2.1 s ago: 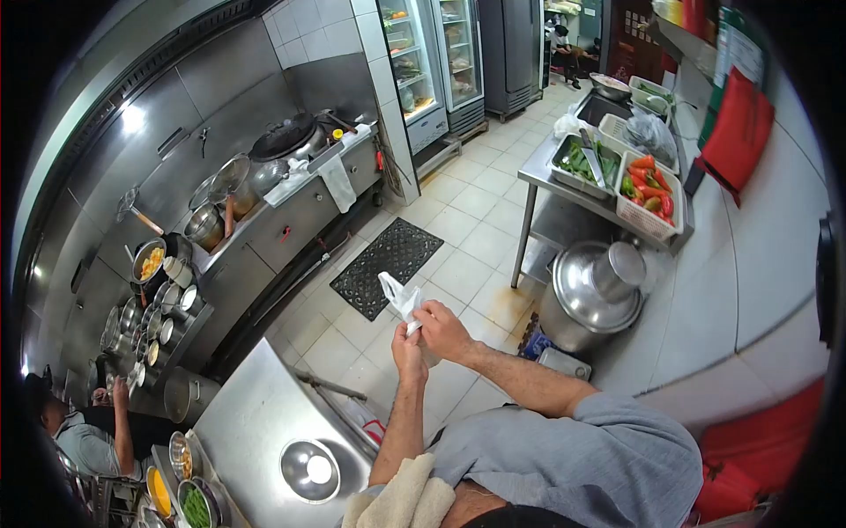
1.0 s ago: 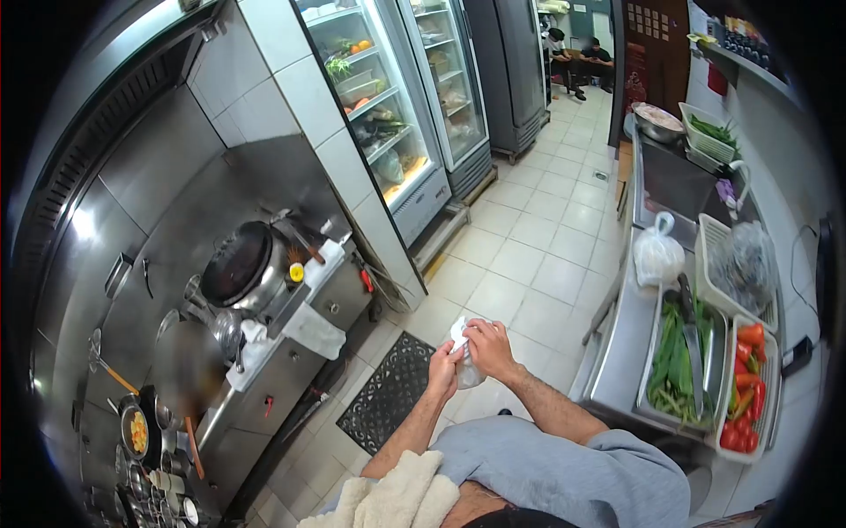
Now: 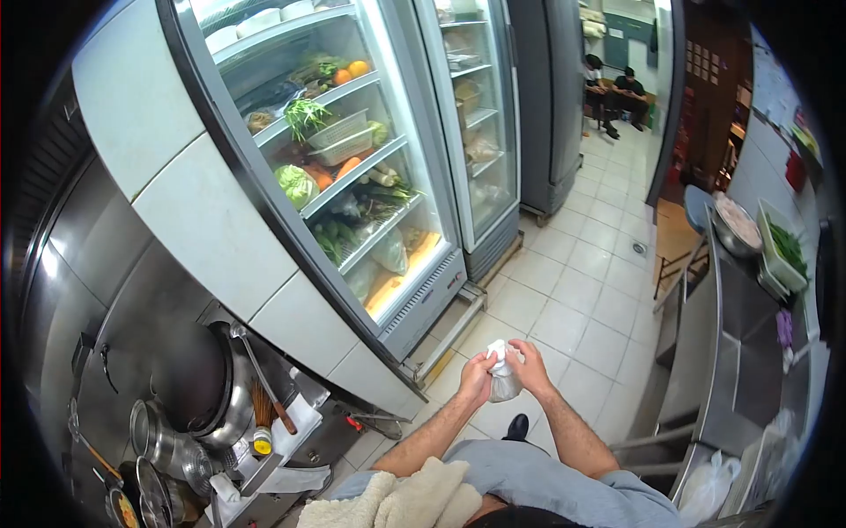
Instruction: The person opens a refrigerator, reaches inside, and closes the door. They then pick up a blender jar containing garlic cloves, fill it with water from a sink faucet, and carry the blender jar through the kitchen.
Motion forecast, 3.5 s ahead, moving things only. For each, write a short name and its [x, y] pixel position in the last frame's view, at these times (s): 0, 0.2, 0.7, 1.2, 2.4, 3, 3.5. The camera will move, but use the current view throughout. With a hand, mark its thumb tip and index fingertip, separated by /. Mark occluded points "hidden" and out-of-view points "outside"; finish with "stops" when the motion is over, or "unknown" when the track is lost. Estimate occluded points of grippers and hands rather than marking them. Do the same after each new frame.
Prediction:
small white plastic bag: [502, 374] [497, 320] [493, 288] [543, 274] [558, 284] [564, 290] [566, 322]
glass door of the vegetable refrigerator: [337, 152] [337, 152] [337, 152] [319, 142] [318, 132] [348, 130] [452, 114]
left hand: [496, 350]/[502, 349] [489, 307]/[494, 308] [384, 210]/[370, 210] [263, 151]/[244, 172] [269, 167]/[260, 178] [370, 174]/[346, 173] [523, 167]/[494, 135]
right hand: [507, 356]/[512, 342] [496, 341]/[500, 309] [503, 279]/[497, 279] [552, 268]/[547, 268] [568, 278]/[565, 278] [571, 284]/[567, 282] [572, 316]/[568, 312]

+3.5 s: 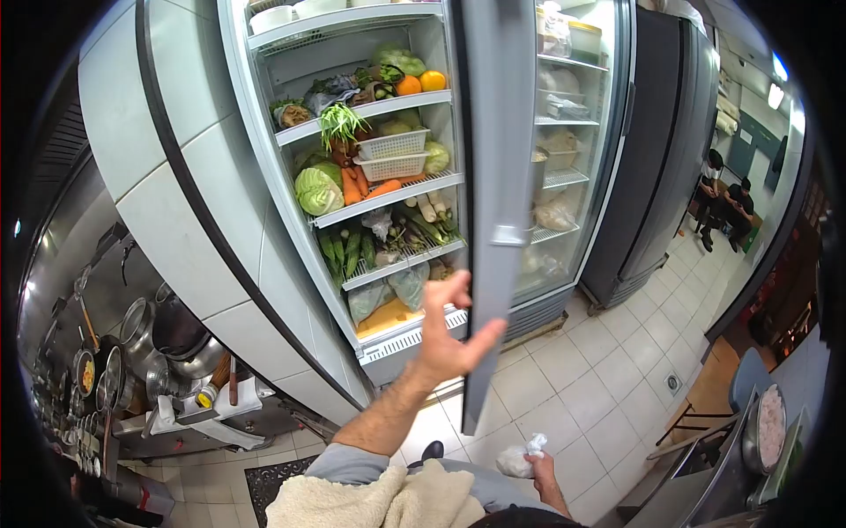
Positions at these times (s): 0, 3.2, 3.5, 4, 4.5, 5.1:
glass door of the vegetable refrigerator: [486, 185] [482, 145] [531, 185] [588, 218] [567, 190] [524, 184]
left hand: [497, 326]/[464, 271] [312, 196]/[290, 193] [356, 238]/[341, 225] [423, 323]/[415, 305] [429, 377]/[427, 359] [429, 394]/[426, 361]
right hand: [527, 458]/[528, 451] outside [630, 16]/[639, 2] [769, 159]/[774, 150] [753, 112]/[750, 107] outside

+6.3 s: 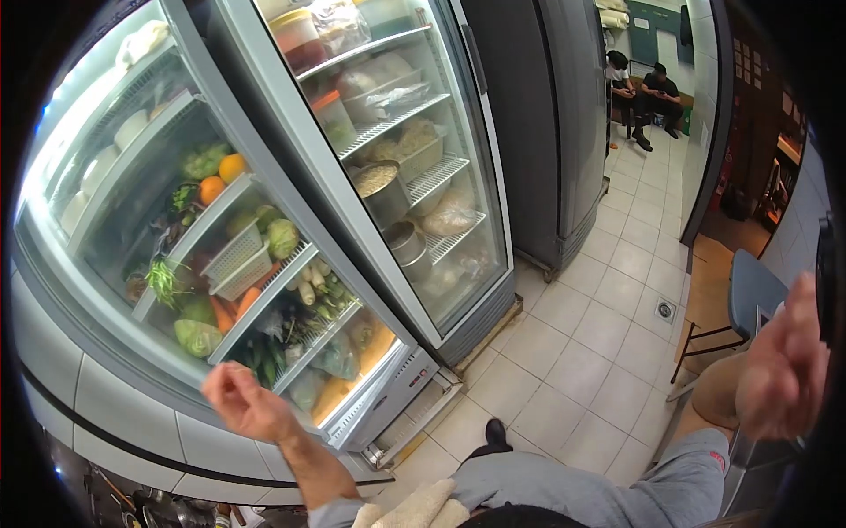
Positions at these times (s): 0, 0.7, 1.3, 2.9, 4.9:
glass refrigerator door with dark handle: [390, 152] [390, 152] [390, 152] [372, 118] [318, 135]
yellow-lidded container of green liquid: [387, 13] [387, 13] [387, 13] [387, 13] [365, 16]
left hand: [237, 372]/[222, 365] [362, 138]/[358, 106] [505, 75]/[493, 44] [518, 203]/[511, 208] [394, 68]/[383, 50]

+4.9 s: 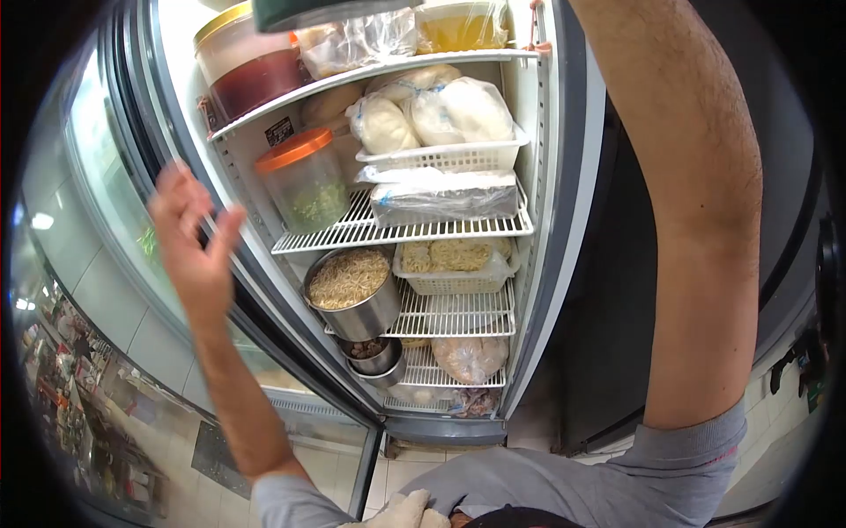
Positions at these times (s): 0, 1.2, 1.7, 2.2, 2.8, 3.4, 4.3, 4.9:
yellow-lidded container of green liquid: [330, 8] hidden hidden [300, 35] [296, 22] [292, 20] [308, 32] outside
round white tub with clear lid: hidden hidden hidden outside [533, 228] [509, 78] outside hidden

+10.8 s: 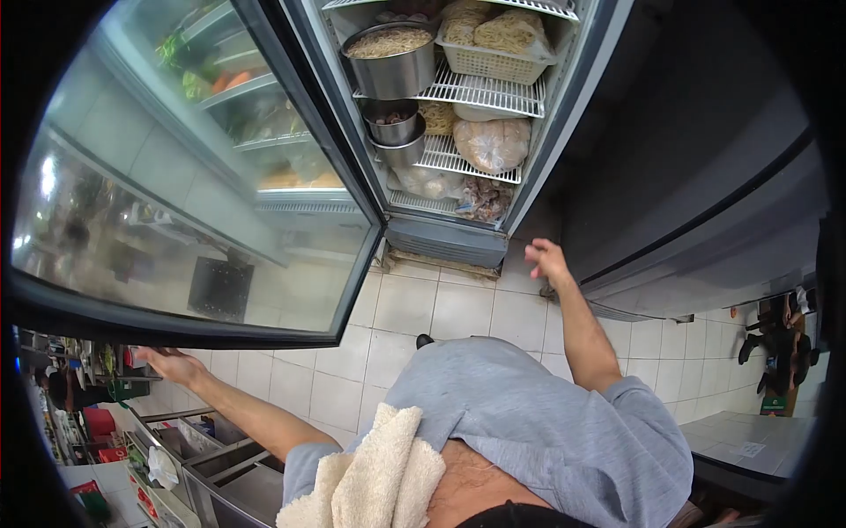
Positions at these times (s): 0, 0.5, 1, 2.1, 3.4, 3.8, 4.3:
glass refrigerator door with dark handle: [185, 185] [254, 197] [465, 82] hidden hidden hidden hidden
left hand: [138, 357]/[138, 333] [283, 392]/[273, 365] [285, 355]/[288, 356] [249, 391]/[253, 395] [158, 364]/[161, 367] [152, 375]/[156, 377] [125, 396]/[129, 398]
right hand: [529, 249]/[534, 240] [523, 278]/[521, 254] [563, 209]/[555, 200] [267, 240]/[267, 238] [151, 274]/[152, 273] [141, 299]/[141, 298] [121, 325]/[123, 323]

